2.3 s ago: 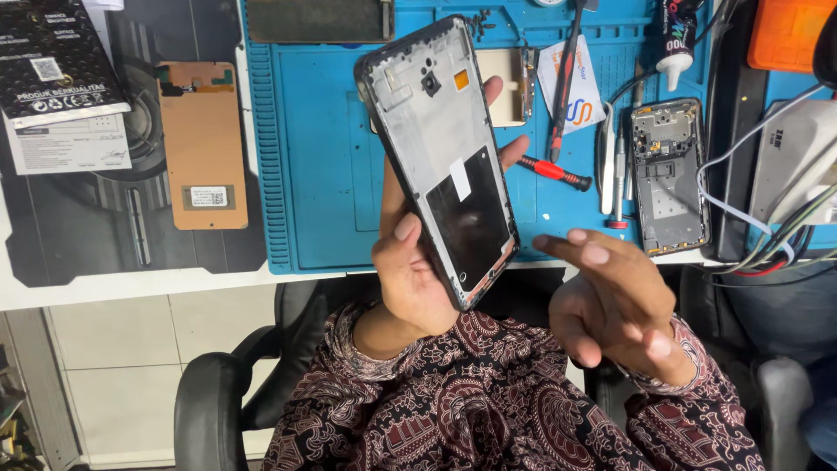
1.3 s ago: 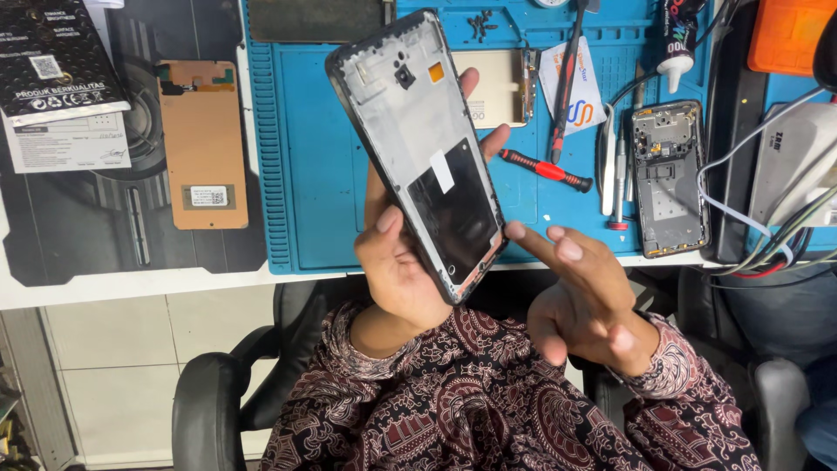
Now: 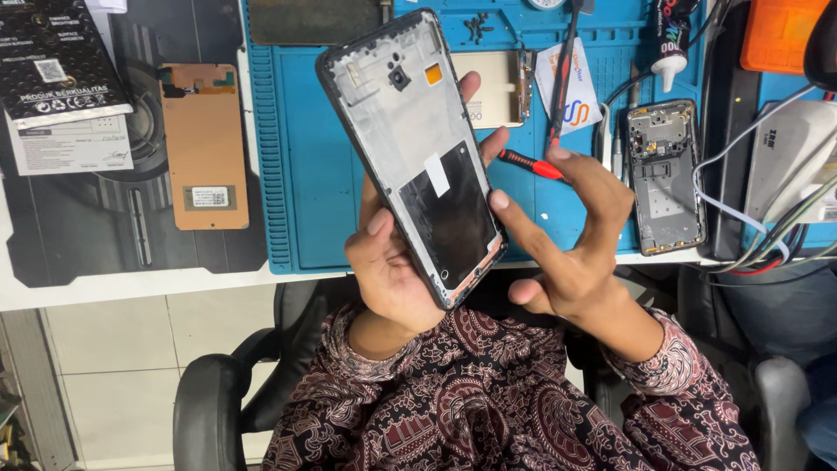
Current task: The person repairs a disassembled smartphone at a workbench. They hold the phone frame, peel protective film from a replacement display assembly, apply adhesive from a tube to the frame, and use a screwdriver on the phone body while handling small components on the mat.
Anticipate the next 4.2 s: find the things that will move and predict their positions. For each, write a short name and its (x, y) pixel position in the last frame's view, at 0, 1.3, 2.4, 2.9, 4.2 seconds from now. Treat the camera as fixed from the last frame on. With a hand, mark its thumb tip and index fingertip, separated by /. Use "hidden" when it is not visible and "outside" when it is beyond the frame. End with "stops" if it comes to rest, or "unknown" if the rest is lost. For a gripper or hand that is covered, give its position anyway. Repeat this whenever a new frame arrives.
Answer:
phone frame with silver and black interior: (416, 160) (363, 144) (399, 192) (441, 217) (414, 243)
left hand: (377, 214)/(403, 89) (292, 197)/(357, 41) (294, 245)/(408, 88) (387, 181)/(452, 193) (398, 256)/(430, 194)
right hand: (508, 290)/(498, 198) (504, 308)/(500, 268) (612, 297)/(595, 283) (636, 268)/(617, 259) (600, 154)/(593, 146)

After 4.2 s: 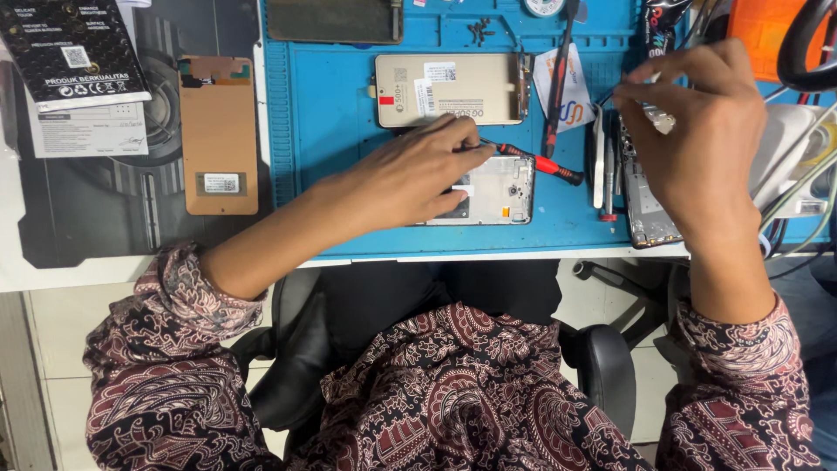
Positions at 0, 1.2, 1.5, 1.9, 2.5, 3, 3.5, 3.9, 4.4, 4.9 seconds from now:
phone frame with silver and black interior: (468, 190) (444, 196) stops
gold-backed replacement display assembly: (451, 89) (451, 89) (428, 99) (432, 78) (497, 147) (456, 243) (435, 277) (452, 313) (459, 324) (460, 326)
small protective film with red pull tab: (386, 99) (386, 99) (386, 99) (380, 88) (395, 211) (410, 335) (367, 376) (400, 429) hidden hidden
left hand: (457, 198)/(487, 145) (374, 143)/(368, 15) (367, 141)/(358, 5) (376, 144)/outside (557, 204)/(529, 55) (565, 137)/(583, 50) (572, 156)/(579, 73) (570, 175)/(586, 86) (572, 200)/(586, 113) (579, 198)/(590, 110)
right hand: (632, 104)/(629, 94) (499, 126)/(487, 22) (436, 142)/(399, 13) (435, 122)/outside (498, 248)/outside (576, 145)/(681, 73) (597, 113)/(638, 93) (599, 100)/(645, 73) (592, 116)/(638, 97) (598, 116)/(644, 90)

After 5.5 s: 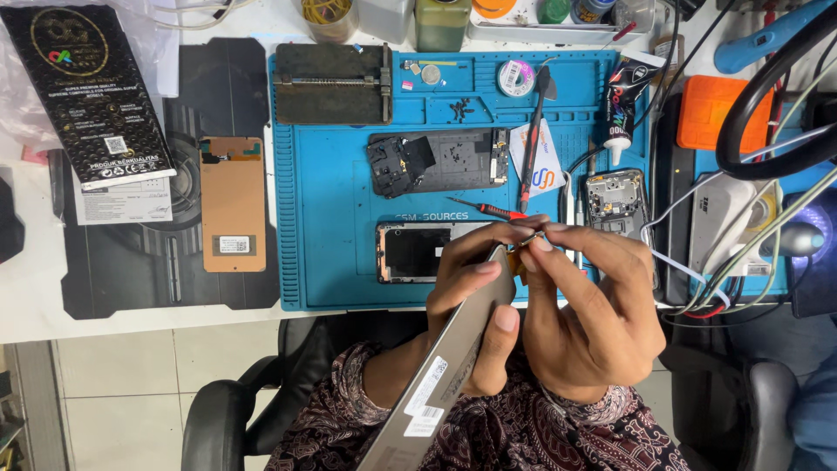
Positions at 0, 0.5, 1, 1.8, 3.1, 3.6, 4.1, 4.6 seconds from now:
gold-backed replacement display assembly: (438, 373) (422, 364) (422, 366) (440, 359) (323, 214) (428, 272) (454, 291) (458, 295)
small protective film with red pull tab: hidden hidden hidden hidden (244, 196) (423, 199) (458, 235) (470, 241)
left hand: (507, 304)/(489, 266) (495, 303)/(482, 254) (493, 307)/(472, 254) (502, 305)/(467, 258) (394, 253)/(407, 194) (434, 315)/(447, 256) (461, 285)/(450, 239) (469, 291)/(455, 245)
right hand: (528, 247)/(541, 238) (522, 240)/(536, 238) (523, 247)/(523, 239) (509, 251)/(516, 235) (489, 168)/(498, 126) (444, 257)/(465, 167) (459, 251)/(476, 236) (471, 252)/(483, 245)

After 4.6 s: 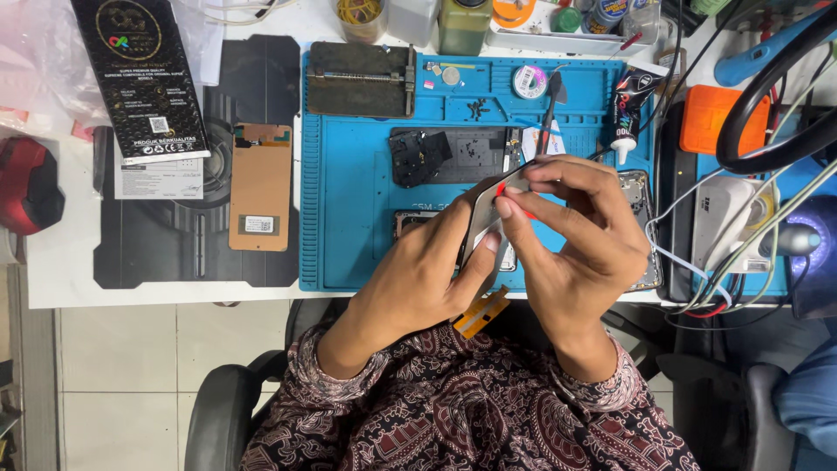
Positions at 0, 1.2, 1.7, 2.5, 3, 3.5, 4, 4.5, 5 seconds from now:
gold-backed replacement display assembly: (485, 243) (493, 222) (479, 219) (368, 224) (361, 233) (419, 227) (504, 182) (514, 160) (499, 144)
small protective film with red pull tab: (500, 190) (512, 181) (506, 166) hidden hidden hidden hidden hidden hidden
left hand: (495, 243)/(483, 198) (494, 236)/(488, 190) (482, 216)/(470, 144) (359, 203)/(333, 144) (354, 211)/(329, 151) (415, 204)/(391, 138) (462, 182)/(445, 128) (529, 255)/(444, 122) (517, 246)/(430, 112)
right hand: (501, 200)/(514, 190) (511, 187)/(520, 180) (505, 173)/(512, 167) (498, 125)/(491, 123) (508, 121)/(507, 114) (555, 148)/(570, 136) (598, 186)/(598, 181) (580, 208)/(601, 187) (579, 206)/(576, 198)

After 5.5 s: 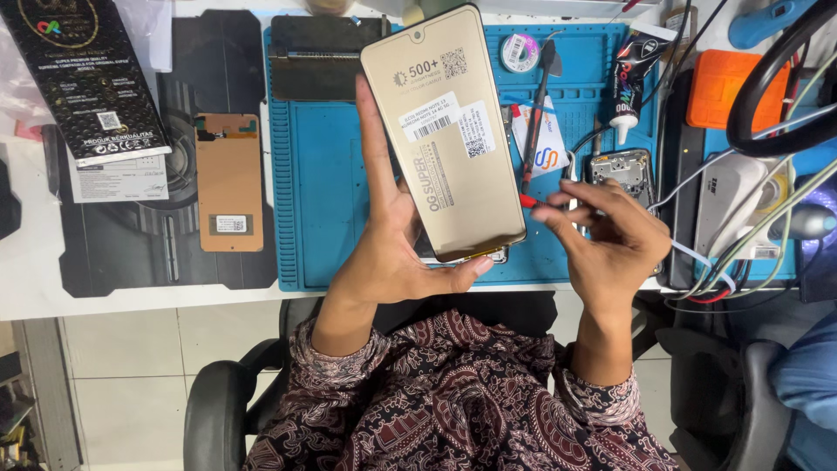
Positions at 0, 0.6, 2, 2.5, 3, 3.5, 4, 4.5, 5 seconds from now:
gold-backed replacement display assembly: (443, 133) (456, 142) (468, 166) stops
left hand: (487, 257)/(357, 108) (484, 275)/(363, 115) (471, 288)/(393, 123) (472, 288)/(394, 121) (475, 288)/(390, 128) (475, 287)/(392, 128) (474, 286)/(392, 125) (477, 278)/(390, 124) (479, 278)/(393, 126)
right hand: (542, 205)/(566, 183) (508, 281)/(538, 234) (480, 263)/(485, 247) (483, 264)/(489, 246) (491, 262)/(497, 244) (490, 260)/(496, 241) (492, 265)/(497, 228) (480, 271)/(537, 179) (482, 269)/(540, 183)

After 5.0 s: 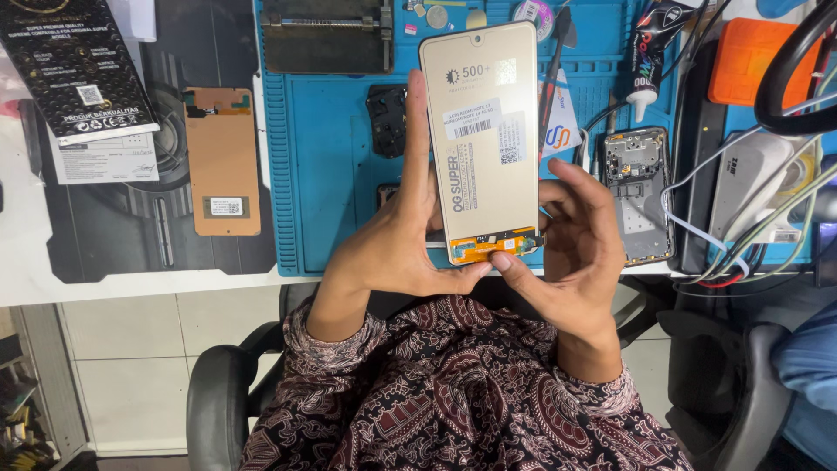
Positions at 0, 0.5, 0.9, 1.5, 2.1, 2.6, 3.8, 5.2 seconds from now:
left hand: (490, 264)/(402, 102) (491, 264)/(402, 99) (490, 263)/(404, 97) (490, 259)/(410, 100) (472, 263)/(407, 99) (457, 262)/(411, 95) (448, 253)/(408, 93) (463, 242)/(411, 93)
right hand: (493, 255)/(556, 164) (496, 254)/(559, 163) (497, 252)/(560, 169) (499, 250)/(510, 219) (499, 249)/(509, 222) (499, 248)/(510, 220) (495, 247)/(507, 219) (494, 243)/(506, 214)

